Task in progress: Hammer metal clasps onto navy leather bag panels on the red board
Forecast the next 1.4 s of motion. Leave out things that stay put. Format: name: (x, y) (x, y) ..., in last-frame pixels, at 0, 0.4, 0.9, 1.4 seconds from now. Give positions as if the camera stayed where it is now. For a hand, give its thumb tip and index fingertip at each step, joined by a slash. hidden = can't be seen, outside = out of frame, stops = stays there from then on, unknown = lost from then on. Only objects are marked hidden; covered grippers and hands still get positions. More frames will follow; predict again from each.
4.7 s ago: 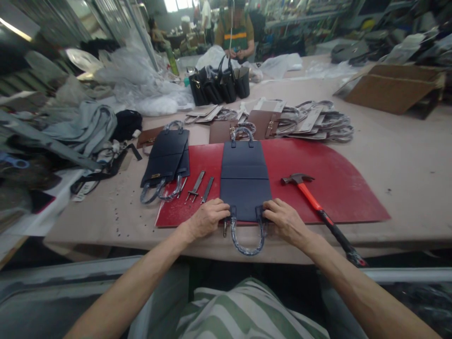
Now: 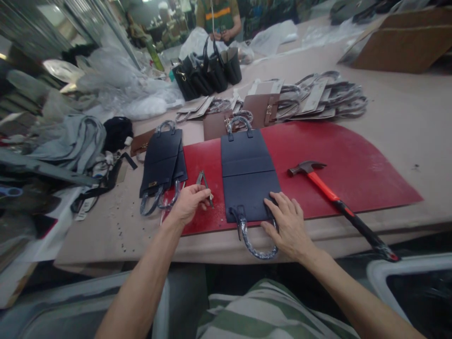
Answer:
flat metal chisel tool: (208, 191) (229, 194) (236, 201) (240, 205)
left hand: (213, 191)/(208, 194) (238, 199)/(234, 192) (243, 205)/(243, 202) (244, 208)/(246, 204)

